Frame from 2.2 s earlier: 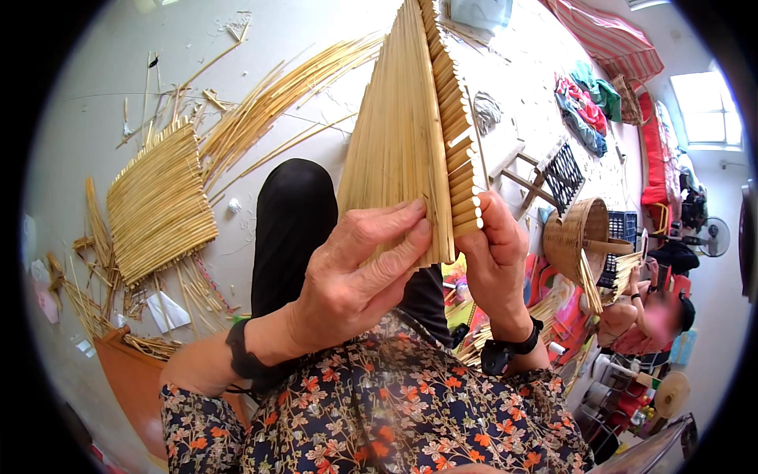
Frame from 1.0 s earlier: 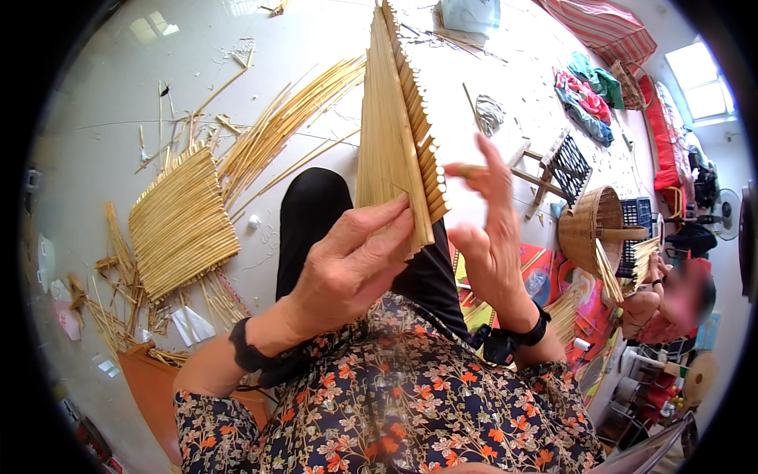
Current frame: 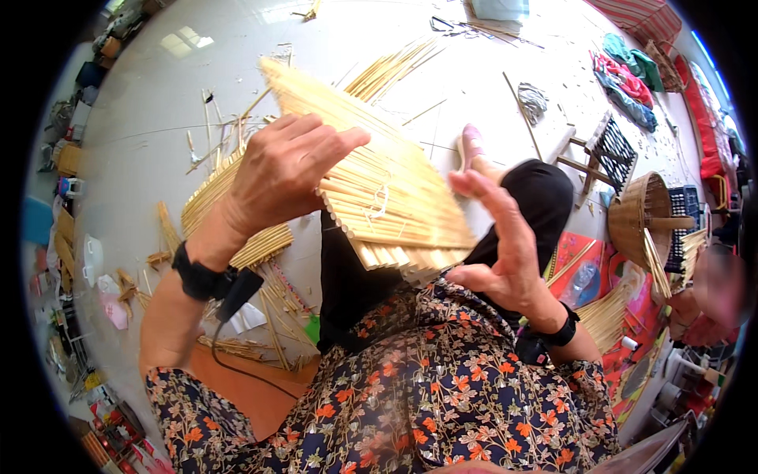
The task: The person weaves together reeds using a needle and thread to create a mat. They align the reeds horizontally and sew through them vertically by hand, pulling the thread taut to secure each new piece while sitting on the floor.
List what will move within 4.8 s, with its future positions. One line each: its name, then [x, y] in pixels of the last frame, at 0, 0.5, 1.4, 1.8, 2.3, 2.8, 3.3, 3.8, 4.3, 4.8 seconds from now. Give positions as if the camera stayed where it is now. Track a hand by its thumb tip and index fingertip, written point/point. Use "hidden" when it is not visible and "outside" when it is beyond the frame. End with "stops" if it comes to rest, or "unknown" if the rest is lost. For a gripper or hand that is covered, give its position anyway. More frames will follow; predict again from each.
two-layer stitched reed mat: [377, 178] [355, 178] [403, 180] [401, 180] [399, 181] [405, 162] [403, 166] [394, 168] [396, 143] [359, 109]
needle with white thread: [378, 204] [346, 191] [427, 219] [429, 219] [429, 222] [444, 260] [522, 236] [478, 253] [446, 264] [361, 195]
left hand: [347, 172]/[365, 134] [309, 199]/[288, 194] [392, 251]/[394, 251] [414, 259]/[424, 236] [421, 264]/[438, 242] [391, 232]/[405, 202] [403, 242]/[416, 223] [409, 239]/[423, 221] [371, 212]/[366, 181] [316, 174]/[293, 156]
right hand: [441, 281]/[473, 174] [514, 239]/[532, 210] [442, 276]/[434, 255] [438, 271]/[429, 254] [439, 276]/[430, 258] [449, 268]/[450, 264] [578, 216]/[567, 219] [547, 236]/[536, 239] [468, 284]/[478, 283] [397, 203]/[399, 197]

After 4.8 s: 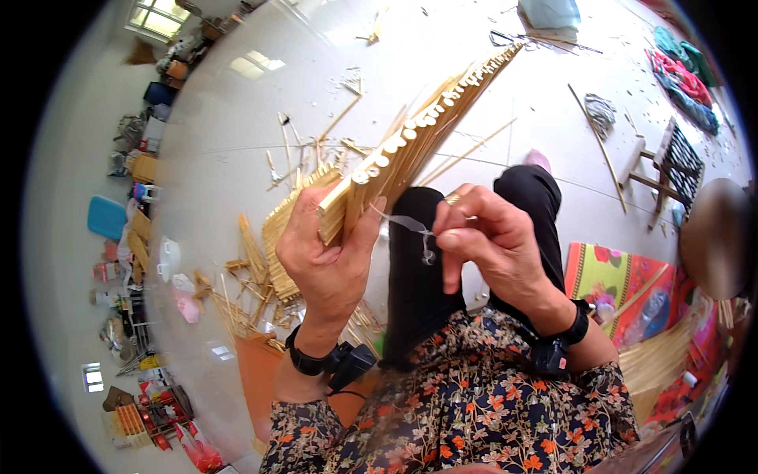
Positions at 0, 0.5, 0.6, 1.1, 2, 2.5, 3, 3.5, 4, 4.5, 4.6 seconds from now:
needle with white thread: [412, 226] [359, 211] [356, 213] [367, 206] [410, 194] [377, 196] [368, 186] [363, 197] [360, 200] stops
left hand: [373, 206]/[351, 190] [350, 188]/[333, 174] [351, 188]/[332, 173] [369, 196]/[347, 192] [369, 194]/[349, 183] [363, 204]/[340, 176] [351, 198]/[328, 174] [350, 203]/[325, 179] [351, 207]/[323, 182] stops
right hand: [445, 234]/[448, 228] [374, 228]/[365, 208] [367, 243]/[357, 237] [368, 273]/[384, 257] [451, 178]/[442, 159] [397, 194]/[401, 181] [385, 188]/[389, 186] [377, 211]/[377, 198] [379, 219]/[367, 195] [384, 226]/[364, 194] [383, 227]/[363, 195]

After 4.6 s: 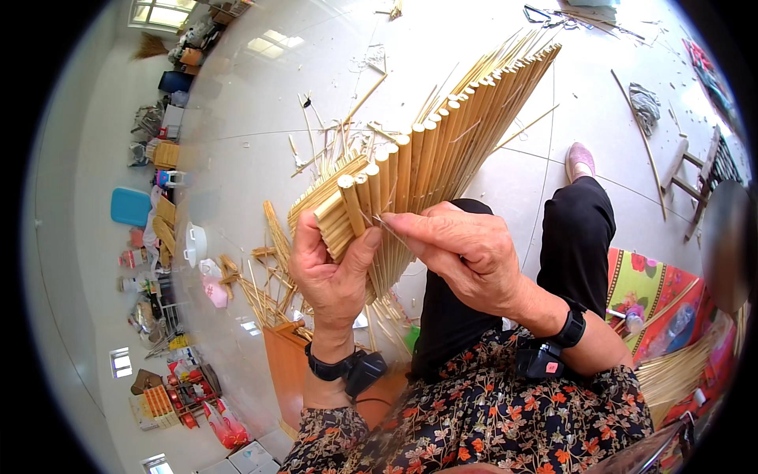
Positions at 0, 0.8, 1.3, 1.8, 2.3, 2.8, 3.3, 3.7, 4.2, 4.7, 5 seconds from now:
two-layer stitched reed mat: [431, 159] [429, 155] [432, 155] [440, 153] [497, 202] [535, 259] [541, 253] [550, 246] stops
needle with white thread: [385, 224] [384, 219] [387, 219] [405, 227] hidden hidden hidden hidden hidden hidden [572, 306]
left hand: [375, 231]/[344, 199] [374, 226]/[344, 197] [378, 225]/[347, 200] [400, 226]/[372, 223] [489, 289]/[495, 273] [522, 366]/[548, 377] [526, 359]/[553, 371] [533, 357]/[557, 367] [532, 360]/[556, 367] [535, 359]/[559, 366] [538, 356]/[563, 362]
right hand: [415, 249]/[392, 218] [410, 242]/[391, 214] [417, 241]/[397, 215] [430, 239]/[418, 218] [526, 290]/[510, 283] [552, 324]/[548, 300] [541, 340]/[547, 328] [547, 335]/[553, 320] [553, 337]/[555, 322] [563, 336]/[560, 322] [564, 326]/[560, 317]

